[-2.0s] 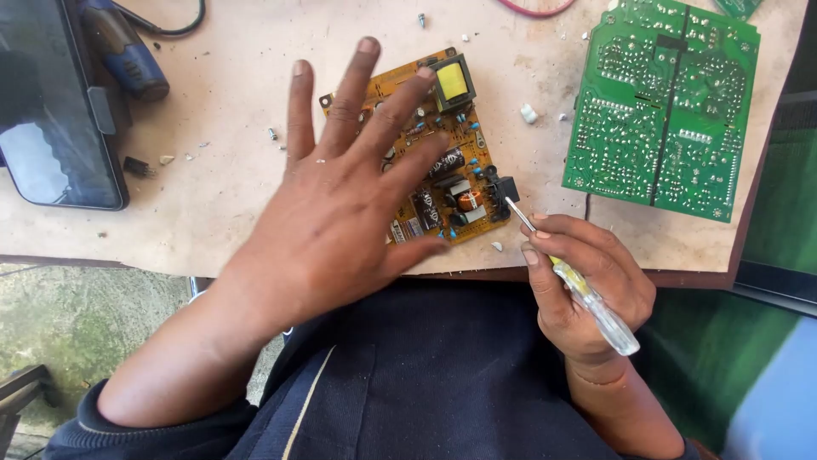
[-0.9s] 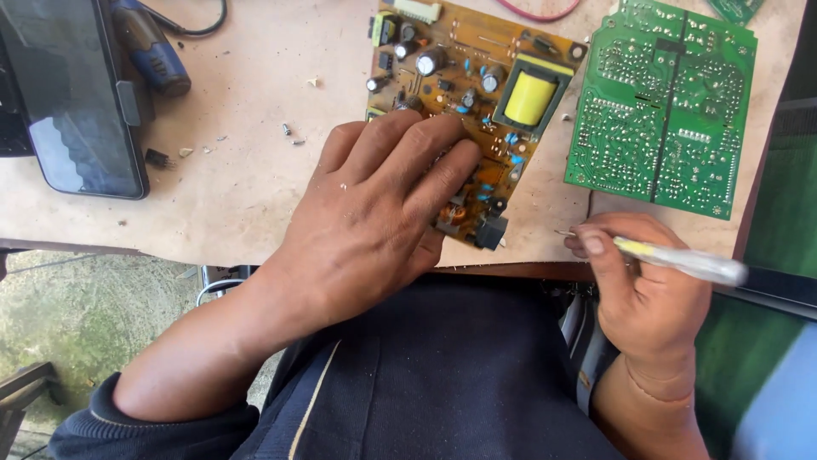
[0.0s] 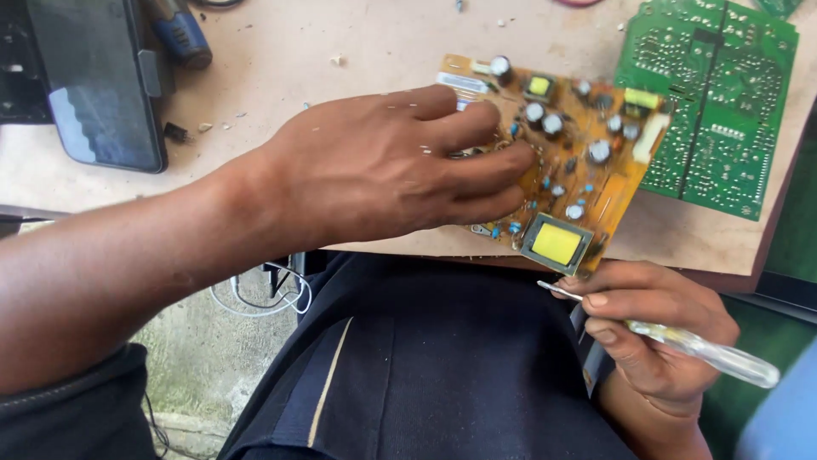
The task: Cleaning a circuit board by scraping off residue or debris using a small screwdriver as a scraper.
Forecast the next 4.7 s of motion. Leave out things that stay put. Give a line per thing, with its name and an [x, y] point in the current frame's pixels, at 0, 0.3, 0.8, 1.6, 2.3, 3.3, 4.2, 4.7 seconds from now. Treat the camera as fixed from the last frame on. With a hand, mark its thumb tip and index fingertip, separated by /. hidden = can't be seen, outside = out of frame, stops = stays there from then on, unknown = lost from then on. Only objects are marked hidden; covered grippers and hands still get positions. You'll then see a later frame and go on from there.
brown circuit board with yellow transformers: [543, 164] [513, 174] [498, 169] stops
small clear-handled screwdriver: [659, 332] [631, 332] [586, 287] [474, 262] [480, 261] [482, 264] [480, 264] [490, 258]
left hand: [480, 165]/[515, 177] [473, 182]/[503, 186] [439, 249]/[421, 161] [420, 200]/[409, 175] [426, 198]/[418, 175] [427, 200]/[416, 176] [426, 201]/[418, 178] [433, 193]/[418, 171]
right hand: [598, 322]/[593, 303] [553, 328]/[553, 321] [541, 260]/[545, 251] [448, 246]/[445, 229] [454, 239]/[448, 225] [453, 242]/[452, 230] [452, 242]/[452, 227] [461, 244]/[458, 226]

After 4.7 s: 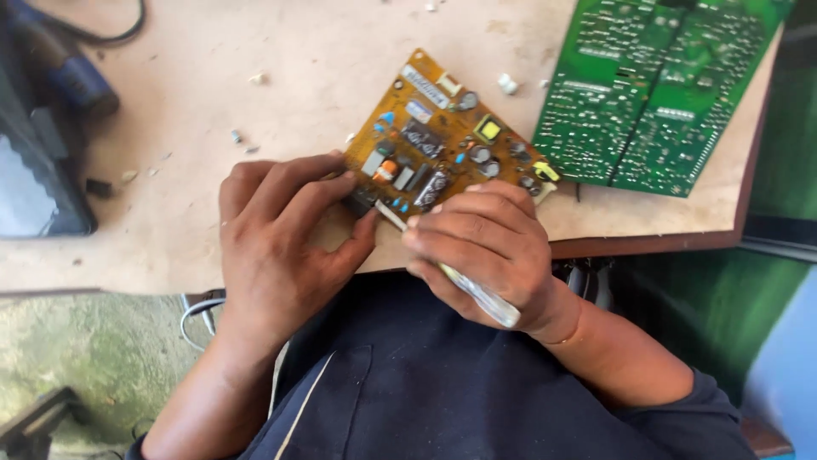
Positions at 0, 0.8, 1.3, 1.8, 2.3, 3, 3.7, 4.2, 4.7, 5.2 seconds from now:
brown circuit board with yellow transformers: [443, 156] [461, 165] [497, 136] [493, 111] [470, 128] stops
small clear-handled screwdriver: [447, 266] [663, 210] [717, 155] [711, 213] [600, 216] [589, 220] [581, 226] stops
green circuit board: [654, 79] [654, 79] [664, 70] [680, 38] stops
left hand: [377, 202]/[352, 184] [476, 211]/[424, 72] [489, 163]/[502, 0] [485, 126]/[544, 13] [468, 152]/[520, 21] [467, 155]/[513, 30] [467, 156]/[509, 31] [469, 160]/[510, 29] [468, 163]/[509, 32] [467, 164]/[503, 36]
right hand: [411, 257]/[406, 237] [603, 192]/[645, 176] [633, 161]/[703, 123] [666, 197]/[685, 161] [540, 184]/[551, 181] [533, 185]/[543, 185] [533, 193]/[541, 190] [530, 199]/[531, 199] stops

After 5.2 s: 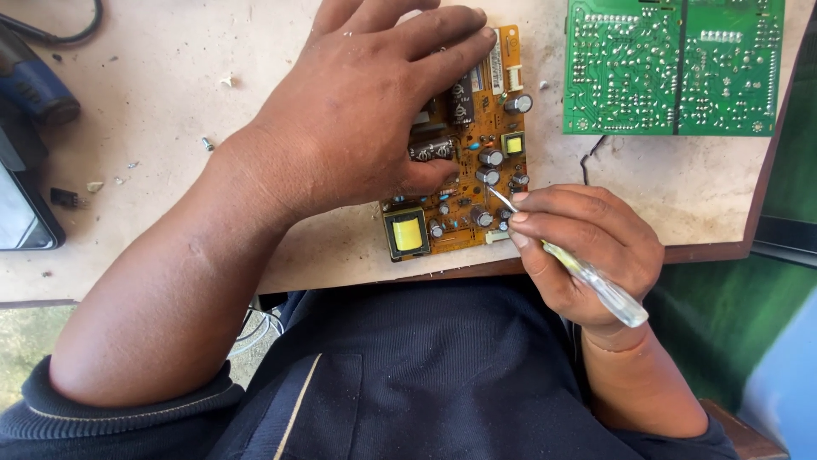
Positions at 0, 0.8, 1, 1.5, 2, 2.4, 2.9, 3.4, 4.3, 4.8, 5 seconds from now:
small clear-handled screwdriver: [566, 258] [561, 256] [562, 255] [607, 253] [602, 245] [603, 237] [603, 228] [603, 226] [586, 241] [578, 248] [571, 246]
right hand: [518, 222]/[517, 218] [513, 222]/[511, 217] [513, 218]/[513, 218] [549, 221]/[544, 218] [545, 212]/[542, 217] [541, 208]/[543, 217] [533, 209]/[538, 214] [531, 209]/[537, 215] [515, 216]/[526, 227] [512, 217]/[517, 224] [509, 212]/[513, 220]

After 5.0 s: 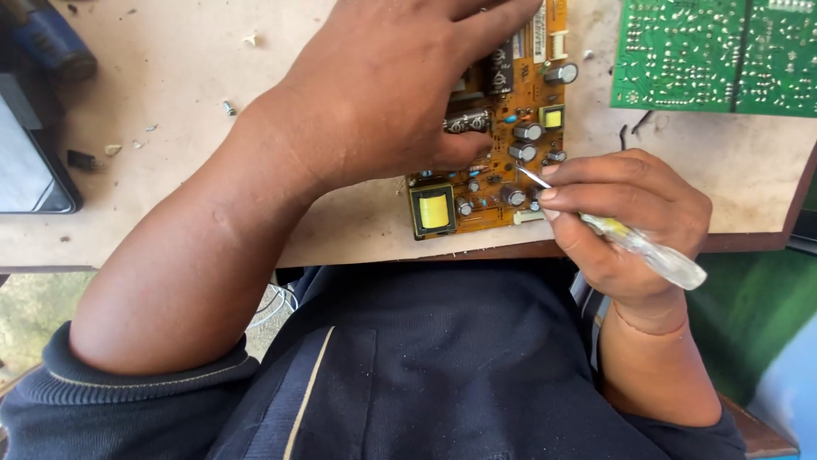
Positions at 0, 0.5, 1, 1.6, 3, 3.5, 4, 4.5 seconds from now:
brown circuit board with yellow transformers: [485, 112] [488, 115] [533, 69] [651, 57] [591, 132] [501, 143] [480, 156] [476, 121]
small clear-handled screwdriver: [610, 227] [660, 233] [747, 242] [798, 236] [692, 283] [629, 296] [586, 306] [599, 287]
left hand: [481, 144]/[532, 6] [482, 146]/[531, 8] [520, 99]/outside [636, 102]/outside [616, 246]/[675, 63] [506, 248]/[518, 221] [476, 284]/[484, 250] [476, 239]/[482, 189]
right hand: [545, 190]/[549, 198] [590, 214]/[596, 213] [693, 207]/[694, 190] [686, 200]/[789, 165] [587, 255]/[674, 247] [556, 256]/[602, 264] [529, 262]/[550, 268] [526, 245]/[563, 251]

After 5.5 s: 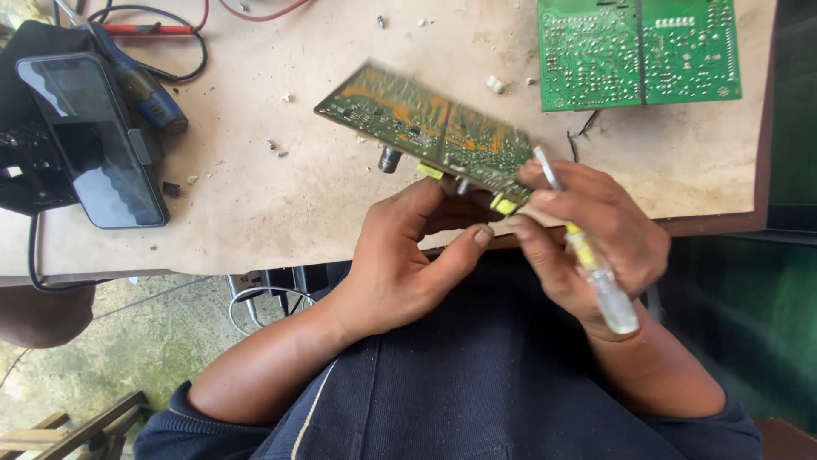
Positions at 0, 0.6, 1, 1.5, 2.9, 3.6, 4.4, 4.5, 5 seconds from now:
brown circuit board with yellow transformers: [431, 138] [473, 107] [471, 105] [501, 121] [468, 111] stops
small clear-handled screwdriver: [583, 245] [645, 199] [640, 199] [693, 167] [585, 186] [567, 165] [595, 148] [603, 147] [608, 133]
left hand: [485, 233]/[486, 200] [542, 175]/[532, 155] [540, 165]/[531, 154] [495, 129]/[500, 72] [461, 109]/[488, 31] [464, 109]/[472, 46] [467, 112]/[477, 46] [471, 110]/[477, 44] [469, 111]/[468, 49]
right hand: [512, 219]/[537, 201] [577, 184]/[603, 151] [557, 182]/[602, 154] [592, 148]/[625, 108] [558, 153]/[568, 127] [540, 133]/[545, 110] [557, 106]/[560, 101] [557, 100]/[565, 97] [558, 93]/[563, 89]

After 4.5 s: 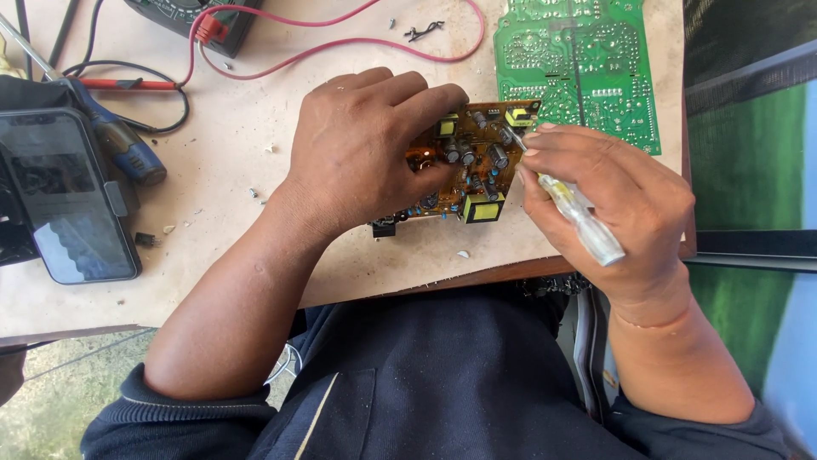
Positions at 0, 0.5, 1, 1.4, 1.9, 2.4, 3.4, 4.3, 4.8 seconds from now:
small clear-handled screwdriver: [563, 197] [564, 184] [562, 185] [542, 191] [533, 189] [519, 189] [557, 202] [561, 223] [558, 222]
left hand: [446, 162]/[451, 109] [444, 163]/[442, 112] [444, 163]/[446, 107] [444, 163]/[444, 106] [446, 162]/[442, 107] [445, 160]/[429, 122] [446, 157]/[417, 110] [139, 264]/[18, 214] [127, 257]/[12, 236]
right hand: [522, 157]/[529, 157] [521, 150]/[525, 148] [520, 151]/[527, 147] [512, 148]/[511, 143] [506, 143]/[510, 150] [496, 150]/[496, 147] [519, 177]/[531, 169] [531, 199]/[536, 189] [530, 203]/[537, 189]

